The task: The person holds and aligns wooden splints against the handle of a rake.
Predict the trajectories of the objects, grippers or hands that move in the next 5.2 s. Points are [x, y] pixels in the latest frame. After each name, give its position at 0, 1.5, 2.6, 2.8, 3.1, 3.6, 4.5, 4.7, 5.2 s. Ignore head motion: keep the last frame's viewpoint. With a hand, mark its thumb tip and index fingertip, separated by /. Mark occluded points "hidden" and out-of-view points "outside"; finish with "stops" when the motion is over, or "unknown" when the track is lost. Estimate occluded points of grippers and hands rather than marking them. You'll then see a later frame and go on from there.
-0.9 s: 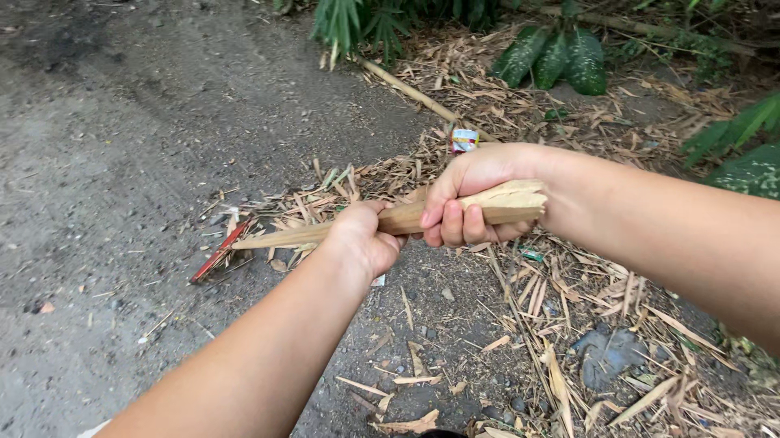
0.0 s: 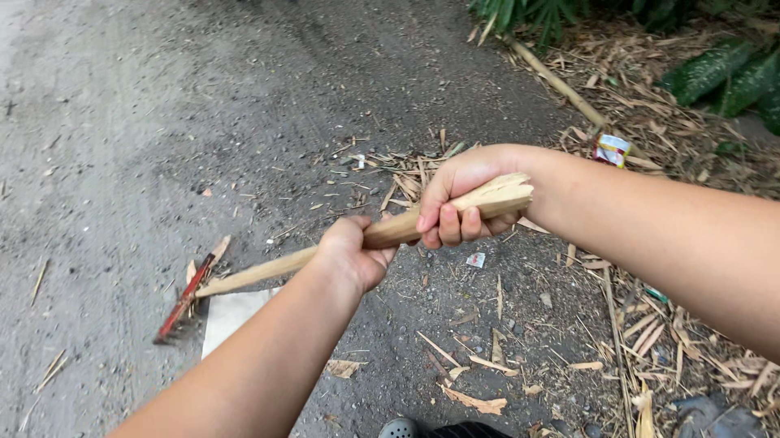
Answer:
rake with wooden handle and red head: [366, 237] [476, 307] [623, 352] [657, 350] [663, 328] [516, 234] [450, 195] [489, 221] [544, 239]
torn white sheet: [241, 322] [308, 378] [376, 331] [387, 317] [394, 297] [420, 321] stops
left hand: [363, 220]/[375, 222] [469, 271]/[472, 273] [621, 318]/[621, 322] [645, 316]/[641, 316] [644, 293]/[627, 288] [509, 217]/[506, 217] [452, 194]/[457, 199] [491, 214]/[497, 219] [532, 220]/[530, 223]
right hand: [429, 228]/[437, 241] [653, 325]/[639, 332] outside outside outside [652, 241]/[646, 257] [512, 173]/[511, 194] [574, 212]/[581, 230] [677, 255]/[670, 272]

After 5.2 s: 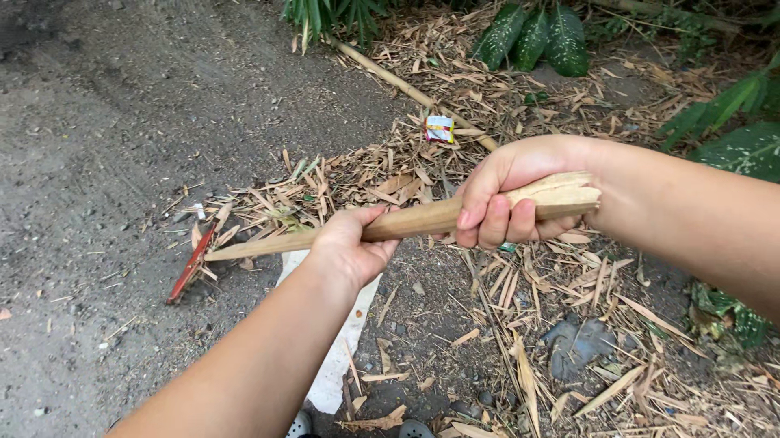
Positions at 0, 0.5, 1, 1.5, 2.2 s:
rake with wooden handle and red head: [378, 226] [268, 146] [249, 132] [288, 186] [366, 339]
left hand: [374, 206]/[376, 207] [277, 138]/[285, 142] [260, 125]/[272, 134] [305, 175]/[323, 182] [363, 288]/[360, 291]
right hand: [475, 217]/[475, 234] [310, 133]/[308, 152] [261, 112]/[258, 129] [304, 173]/[305, 188] [402, 397]/[409, 414]

